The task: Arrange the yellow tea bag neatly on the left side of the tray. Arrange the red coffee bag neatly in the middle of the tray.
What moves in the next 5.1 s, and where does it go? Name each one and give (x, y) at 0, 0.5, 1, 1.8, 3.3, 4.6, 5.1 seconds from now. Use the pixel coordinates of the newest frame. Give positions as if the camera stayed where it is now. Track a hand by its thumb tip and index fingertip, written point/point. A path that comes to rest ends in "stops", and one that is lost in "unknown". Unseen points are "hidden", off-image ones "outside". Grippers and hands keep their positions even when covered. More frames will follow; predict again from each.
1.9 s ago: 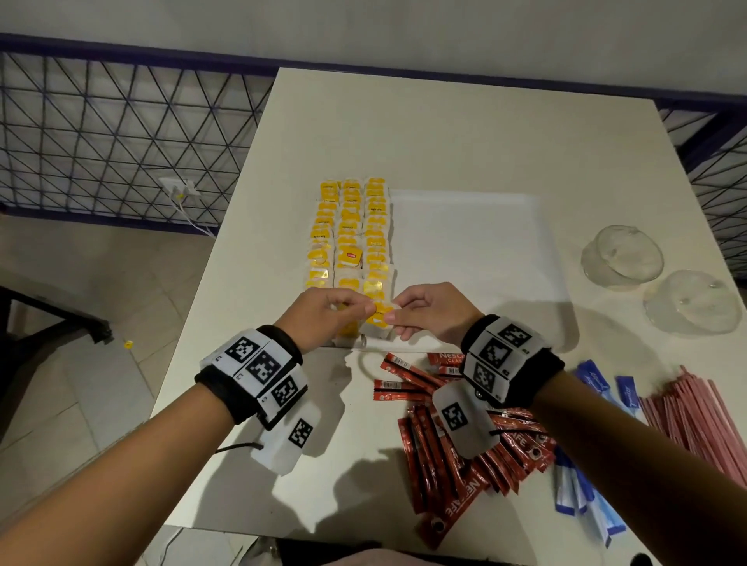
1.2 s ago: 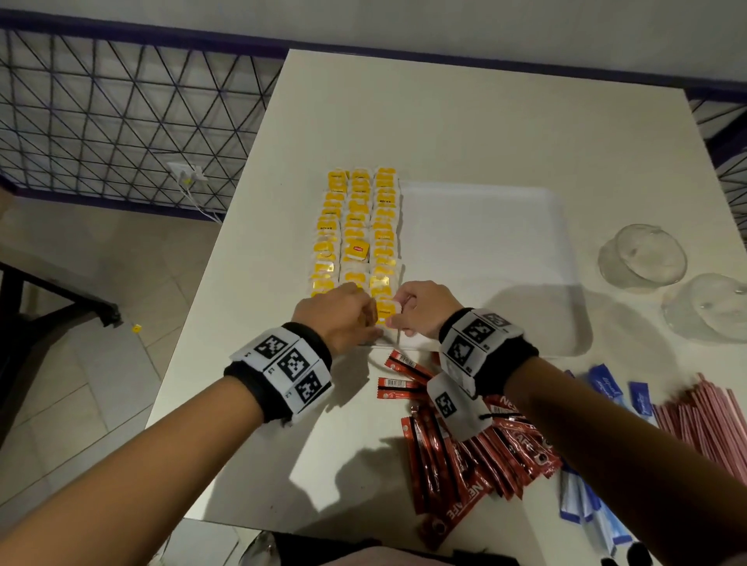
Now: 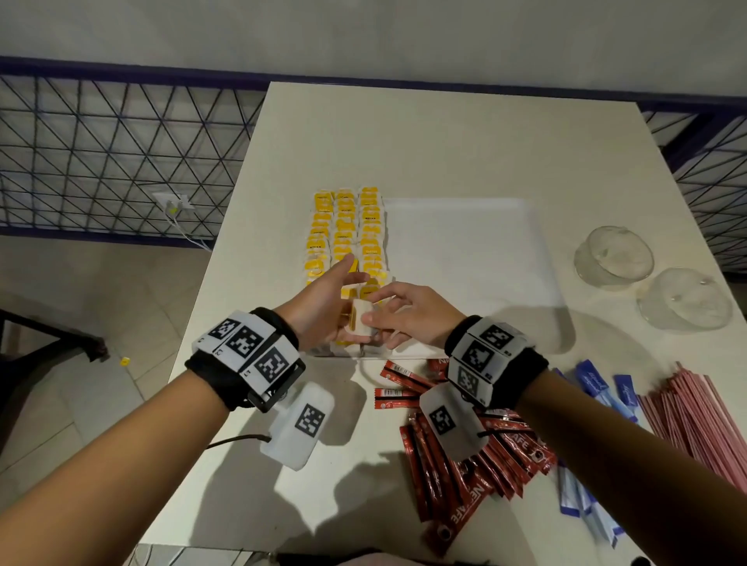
yellow tea bag: (363, 316) (375, 320) (387, 330) (380, 340) (376, 333) stops
bunch of red coffee sachets: (507, 446) (507, 446) (507, 446) (507, 446) (507, 446) (469, 437) (500, 428)
left hand: (355, 254)/(378, 280) (366, 319)/(372, 305) (371, 317)/(378, 324) (361, 342)/(358, 344) (377, 339)/(362, 306) (429, 478)/(448, 381) (488, 446)/(460, 362)
right hand: (359, 315)/(363, 304) (381, 313)/(383, 317) (383, 332)/(385, 334) (379, 336)/(378, 328) (394, 294)/(392, 295) (481, 481)/(480, 376) (480, 431)/(477, 384)

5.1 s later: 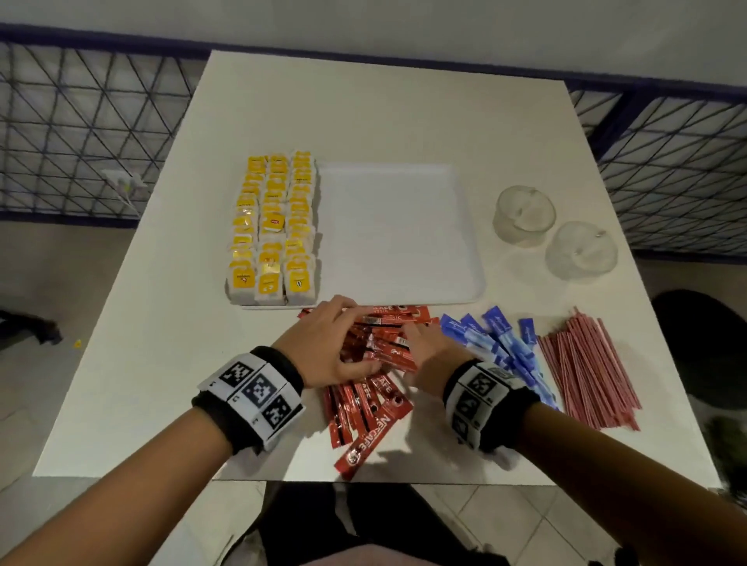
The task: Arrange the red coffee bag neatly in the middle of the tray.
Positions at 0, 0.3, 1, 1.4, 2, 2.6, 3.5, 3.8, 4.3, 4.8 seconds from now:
bunch of red coffee sachets: (383, 344) (394, 324) (322, 240) (282, 187) (253, 161) (247, 157) (259, 164) (245, 166) (251, 172) (246, 173)
red Nescafe sachet: hidden hidden hidden hidden hidden hidden (283, 185) (294, 170) (307, 174) (345, 190)
left hand: (381, 367)/(374, 306) (381, 340)/(361, 327) (342, 218)/(354, 227) (302, 168)/(303, 167) (274, 138)/(275, 145) (267, 137)/(269, 143) (280, 143)/(283, 150) (277, 162)/(275, 157) (279, 167)/(278, 161) (265, 155)/(266, 162)
right hand: (394, 369)/(396, 330) (400, 349)/(405, 321) (300, 246)/(321, 196) (295, 209)/(309, 196) (363, 174)/(354, 180) (350, 172)/(367, 164) (263, 178)/(280, 169) (283, 179)/(288, 179) (325, 183)/(324, 186) (364, 189)/(361, 189)

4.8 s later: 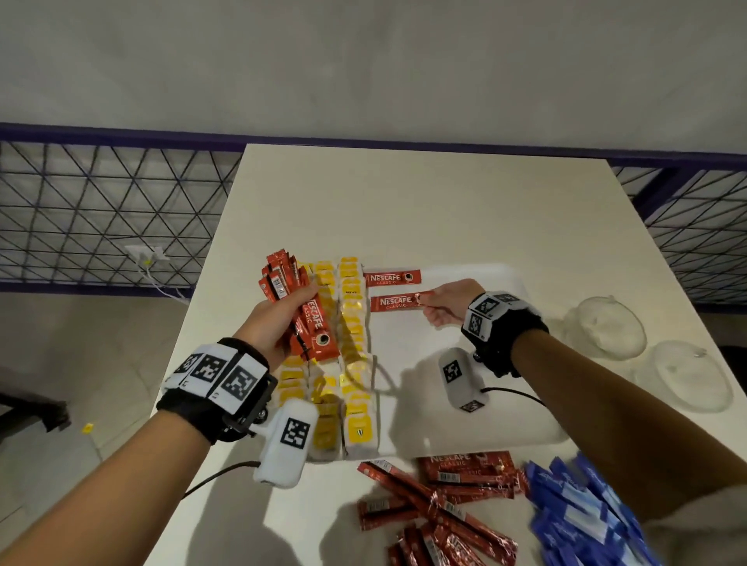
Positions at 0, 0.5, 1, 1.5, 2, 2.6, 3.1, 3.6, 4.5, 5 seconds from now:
bunch of red coffee sachets: (299, 306) (299, 297) (303, 295) (311, 301) (312, 313) (295, 312) (297, 305) (302, 306) (321, 341) (299, 325)
red Nescafe sachet: hidden hidden hidden (365, 314) (378, 327) (397, 308) stops
left hand: (320, 284)/(321, 290) (318, 275)/(318, 283) (323, 272)/(324, 280) (350, 287)/(350, 294) (356, 318)/(350, 318) (331, 303)/(329, 309) (331, 296)/(327, 303) (330, 296)/(333, 304) (357, 340)/(359, 341) (344, 333)/(333, 330)
right hand: (421, 303)/(420, 306) (413, 295)/(418, 292) (409, 284)/(419, 291) (363, 334)/(372, 322) (395, 336)/(395, 328) (417, 308)/(423, 311) (409, 299)/(420, 307) (409, 292)/(428, 309) (385, 311)/(388, 325) (364, 358)/(368, 364)

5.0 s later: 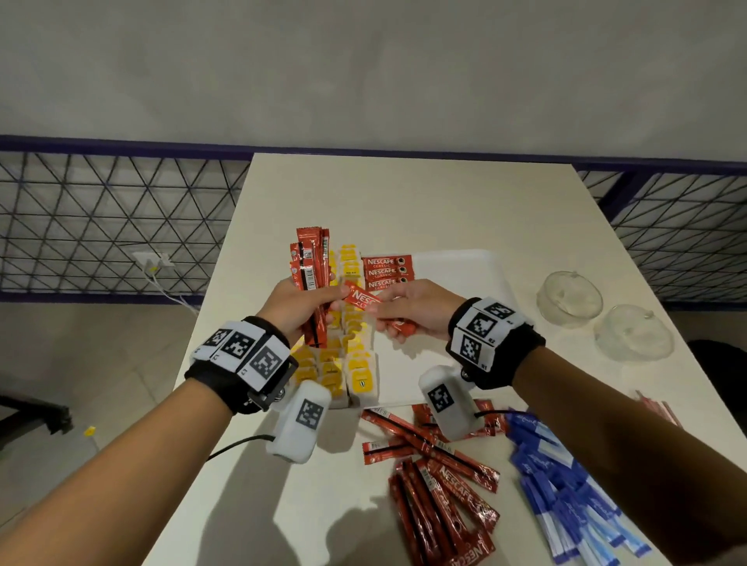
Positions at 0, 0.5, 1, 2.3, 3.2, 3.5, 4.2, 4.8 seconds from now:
bunch of red coffee sachets: (312, 285) (310, 298) (302, 305) (360, 315) (345, 321) (337, 309) (359, 293) (351, 298)
red Nescafe sachet: (378, 308) (399, 304) (390, 297) hidden hidden hidden hidden (393, 292)
red Nescafe sachet: hidden hidden hidden (374, 301) (399, 298) (378, 287) (384, 316) (399, 303)
left hand: (348, 292)/(340, 288) (341, 294)/(339, 298) (331, 299)/(328, 305) (386, 312)/(388, 315) (372, 316)/(375, 314) (363, 290)/(368, 300) (388, 300)/(378, 298) (376, 306)/(368, 303)
right hand: (365, 309)/(369, 313) (419, 303)/(422, 308) (402, 293)/(414, 298) (382, 274)/(384, 279) (419, 275)/(422, 273) (401, 302)/(403, 293) (388, 292)/(391, 282) (422, 304)/(423, 305)

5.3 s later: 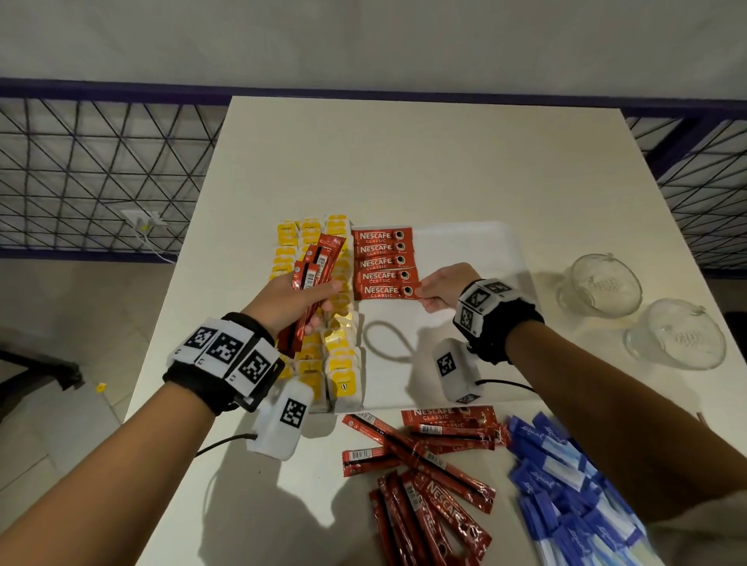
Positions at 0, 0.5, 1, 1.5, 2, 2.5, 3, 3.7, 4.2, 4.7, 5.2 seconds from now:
bunch of red coffee sachets: (310, 292) (304, 294) (328, 314) (322, 325) (344, 329) (321, 305) (305, 328) (291, 333) (293, 337) (315, 345) (339, 343)
red Nescafe sachet: hidden hidden (354, 286) (372, 304) (400, 333) (369, 288) (401, 308) (389, 304) (388, 303) hidden hidden
red Nescafe sachet: hidden hidden hidden hidden hidden hidden hidden hidden hidden (359, 327) (363, 372)
left hand: (342, 282)/(333, 292) (338, 284)/(327, 293) (360, 309)/(349, 323) (364, 315)/(362, 319) (383, 319)/(365, 345) (362, 278)/(349, 301) (339, 298)/(328, 320) (324, 307)/(318, 324) (326, 309)/(323, 327) (357, 320)/(353, 340) (380, 334)/(369, 341)
right hand: (415, 292)/(417, 293) (411, 293)/(414, 300) (382, 267)/(387, 267) (387, 295)/(391, 287) (399, 293)/(404, 276) (378, 317)/(378, 312) (427, 304)/(427, 311) (408, 303)/(416, 314) (409, 295)/(423, 301) (381, 300)/(382, 305) (371, 322)/(374, 327)

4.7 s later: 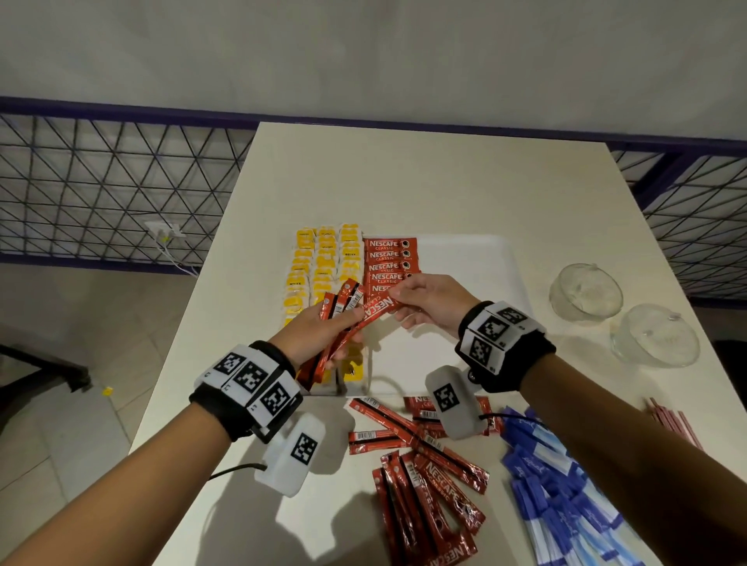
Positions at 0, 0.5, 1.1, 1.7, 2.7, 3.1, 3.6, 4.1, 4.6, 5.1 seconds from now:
bunch of red coffee sachets: (330, 328) (350, 328) (334, 312) (323, 315) (338, 326) (342, 337) (337, 332) (335, 322) (363, 324) (342, 321)
red Nescafe sachet: (369, 315) (371, 353) (394, 301) (394, 317) stops
red Nescafe sachet: hidden hidden hidden hidden (358, 311) (371, 321) (387, 303) (397, 320) (418, 301) (406, 329)
left hand: (367, 308)/(364, 325) (387, 320)/(377, 329) (363, 294)/(363, 306) (351, 294)/(347, 304) (372, 304)/(367, 320) (383, 302)/(381, 340) (374, 301)/(379, 317) (366, 310)/(369, 300) (396, 318)/(386, 327) (372, 319)/(358, 327)
right hand: (389, 292)/(390, 296) (380, 310)/(382, 313) (411, 309)/(404, 301) (407, 314)/(422, 307) (384, 285)/(393, 292) (394, 296)/(397, 303) (421, 286)/(416, 278) (412, 326)/(409, 310) (396, 326)/(397, 325) (432, 322)/(436, 321)

